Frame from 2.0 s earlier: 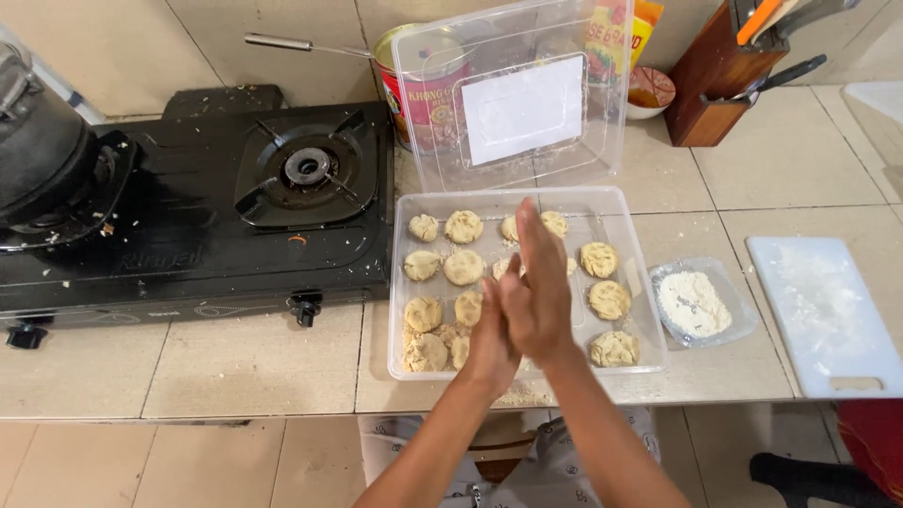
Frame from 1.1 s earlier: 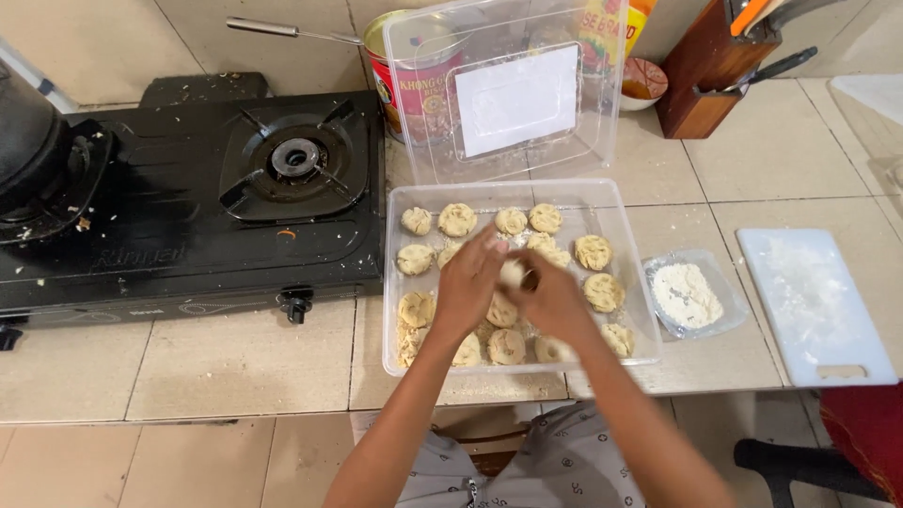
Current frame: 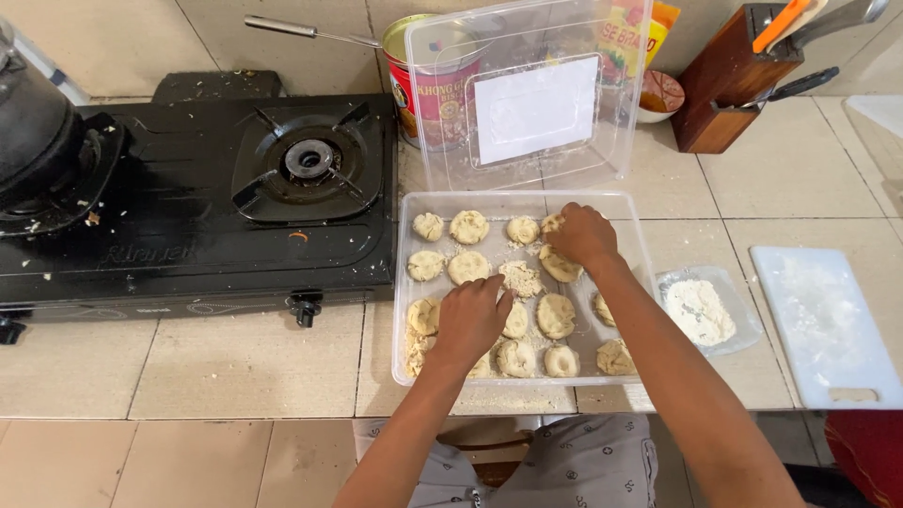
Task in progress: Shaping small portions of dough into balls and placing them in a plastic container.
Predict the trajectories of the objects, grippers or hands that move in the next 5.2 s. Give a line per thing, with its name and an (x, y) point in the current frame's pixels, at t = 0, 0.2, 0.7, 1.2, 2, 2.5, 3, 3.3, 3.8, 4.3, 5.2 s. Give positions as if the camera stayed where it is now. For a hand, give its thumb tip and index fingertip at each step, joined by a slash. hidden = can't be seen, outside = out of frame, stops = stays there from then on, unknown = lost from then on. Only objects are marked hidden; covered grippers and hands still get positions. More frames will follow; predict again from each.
rough pale dough portion: (552, 224) (554, 226) (537, 243) (530, 251) (524, 247) (528, 247) (529, 258) (525, 257) (528, 264) (539, 258) (534, 260)
left hand: (511, 297)/(501, 284) (511, 297)/(502, 285) (523, 245)/(522, 227) (521, 254)/(518, 250) (511, 257)/(504, 251) (516, 264)/(507, 250) (526, 255)/(521, 244) (520, 255)/(519, 253) (513, 251)/(514, 254) (521, 262)/(518, 247) (512, 251)/(520, 244)
right hand: (548, 237)/(566, 219) (541, 244)/(562, 218) (529, 261)/(527, 248) (524, 266)/(518, 255) (519, 271)/(516, 248) (524, 262)/(521, 245) (528, 261)/(525, 265) (528, 254)/(523, 260) (531, 260)/(530, 269) (539, 252)/(537, 256) (542, 243)/(532, 244)

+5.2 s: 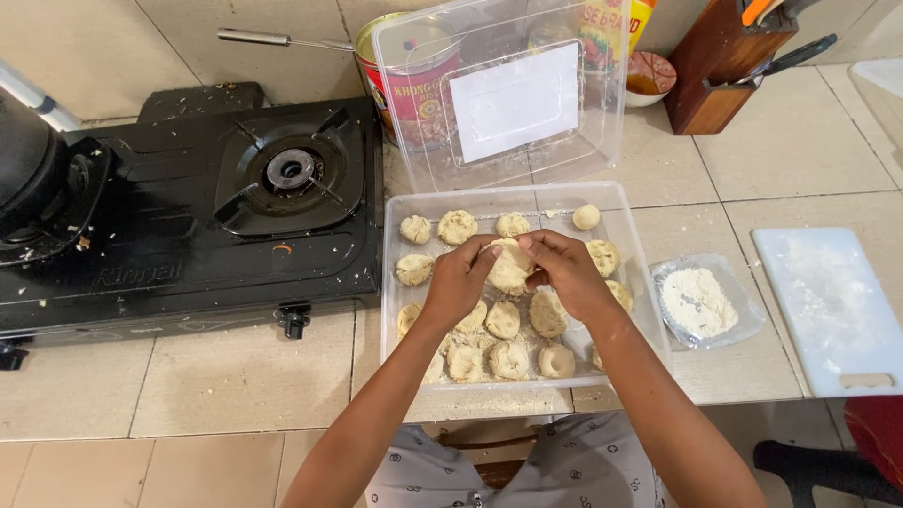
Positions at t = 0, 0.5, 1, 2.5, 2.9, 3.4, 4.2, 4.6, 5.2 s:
right hand: (526, 242)/(517, 243) (512, 257)/(509, 249) (518, 253)/(517, 242) (527, 256)/(518, 247) (518, 252)/(512, 243) (513, 260)/(504, 243) (513, 257)/(513, 224) (524, 244)/(509, 250) (509, 252)/(500, 243)

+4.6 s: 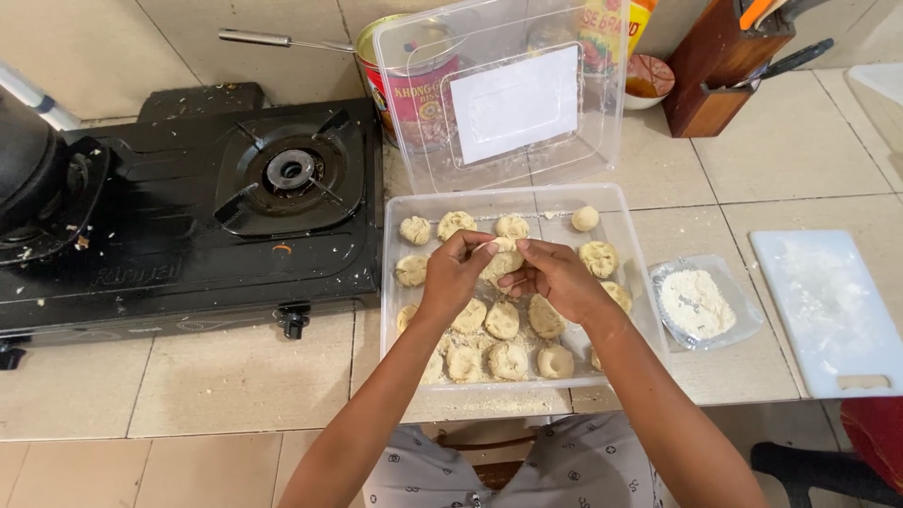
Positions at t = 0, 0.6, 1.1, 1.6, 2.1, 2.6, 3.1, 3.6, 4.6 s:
left hand: (494, 248)/(493, 237) (507, 250)/(498, 241) (500, 254)/(499, 244) (501, 253)/(502, 244) (496, 253)/(501, 246) (512, 261)/(504, 252) (491, 246)/(491, 239) (497, 252)/(494, 240) (489, 246)/(482, 232)
right hand: (522, 245)/(507, 251) (508, 253)/(498, 243) (518, 253)/(504, 246) (512, 252)/(505, 248) (514, 260)/(503, 250) (514, 255)/(504, 252) (510, 258)/(506, 246) (524, 241)/(510, 243) (505, 260)/(506, 242)

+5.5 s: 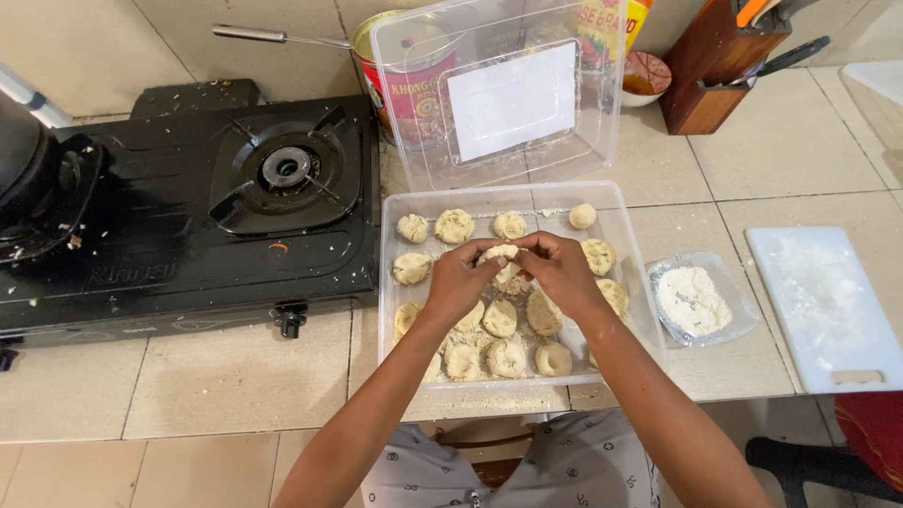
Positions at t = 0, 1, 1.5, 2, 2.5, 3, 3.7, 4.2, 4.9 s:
left hand: (500, 263)/(503, 243) (513, 276)/(509, 248) (491, 260)/(489, 226) (497, 264)/(503, 237) (498, 268)/(505, 242) (497, 267)/(493, 226) (507, 273)/(502, 237) (497, 248)/(495, 229) (498, 252)/(489, 221)
right hand: (516, 255)/(511, 245) (516, 257)/(514, 246) (520, 245)/(512, 232) (512, 252)/(508, 241) (511, 257)/(511, 239) (511, 261)/(513, 232) (513, 260)/(513, 239) (503, 265)/(504, 229) (494, 273)/(489, 236)

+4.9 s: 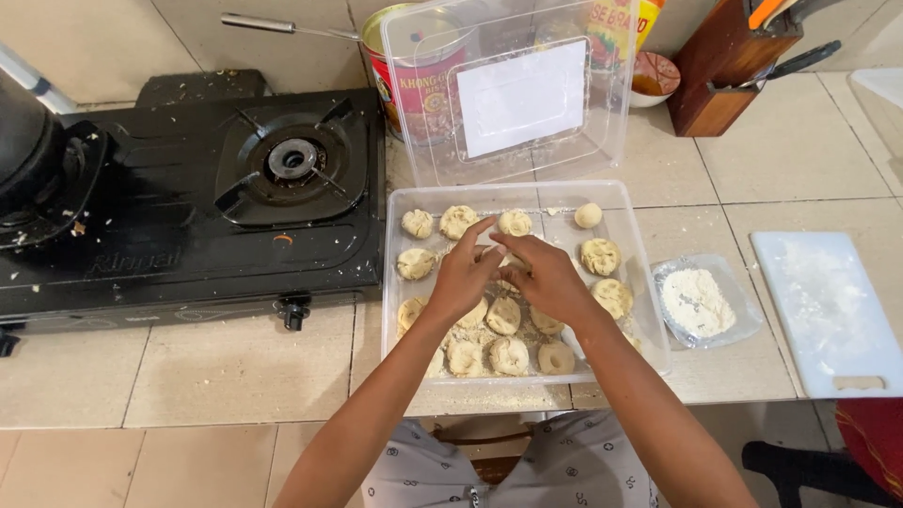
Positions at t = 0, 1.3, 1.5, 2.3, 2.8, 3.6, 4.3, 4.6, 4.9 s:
rough pale dough portion: (514, 261) (555, 251) (553, 247) (552, 249) (564, 250) (571, 246) (564, 256) stops
left hand: (504, 250)/(495, 219) (496, 240)/(493, 224) (497, 240)/(492, 226) (497, 242)/(493, 230) (499, 242)/(495, 233) (500, 242)/(499, 235) (499, 243)/(497, 236) (500, 243)/(498, 237) (500, 242)/(503, 244)
right hand: (499, 271)/(495, 234) (546, 239)/(542, 268) (532, 236)/(523, 242) (536, 260)/(539, 237) (535, 238)/(540, 259) (539, 236)/(545, 246) (550, 234)/(546, 224) (562, 213)/(551, 241) (564, 211)/(556, 250)

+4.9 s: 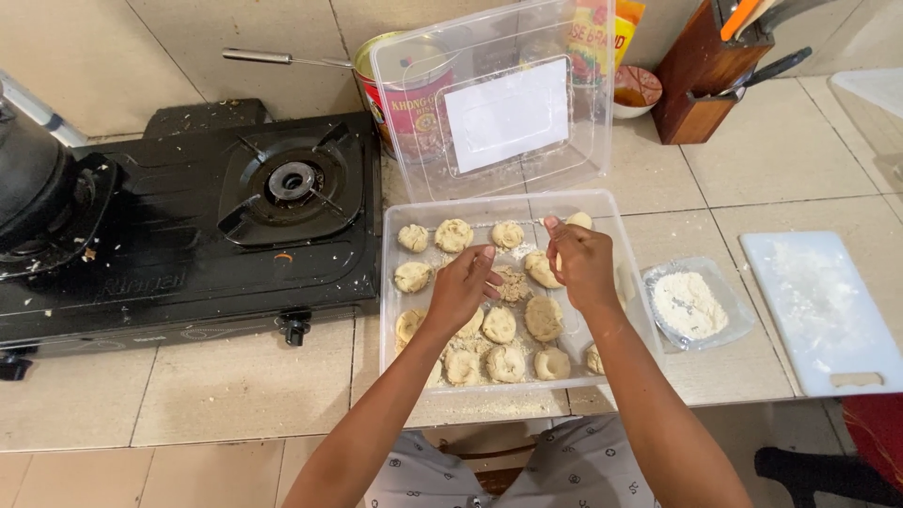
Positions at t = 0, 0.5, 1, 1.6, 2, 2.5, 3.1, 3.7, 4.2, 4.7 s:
rough pale dough portion: (559, 261) (475, 274) (477, 276) (481, 280) (506, 251) (510, 255) (499, 253) (507, 254) (511, 254) (503, 260)
left hand: (490, 249)/(494, 252) (478, 235)/(492, 248) (483, 232)/(489, 253) (474, 223)/(483, 221) (506, 249)/(501, 252) (509, 254)/(507, 259) (502, 249)/(495, 273) (504, 273)/(496, 275) (530, 286)/(496, 279) (516, 275)/(490, 285)
right hand: (550, 218)/(545, 255) (499, 270)/(489, 236) (515, 253)/(504, 247) (472, 301)/(473, 254) (496, 276)/(506, 239) (507, 267)/(509, 249) (504, 262)/(500, 250) (514, 260)/(503, 236) (528, 250)/(521, 242) (513, 261)/(501, 242)

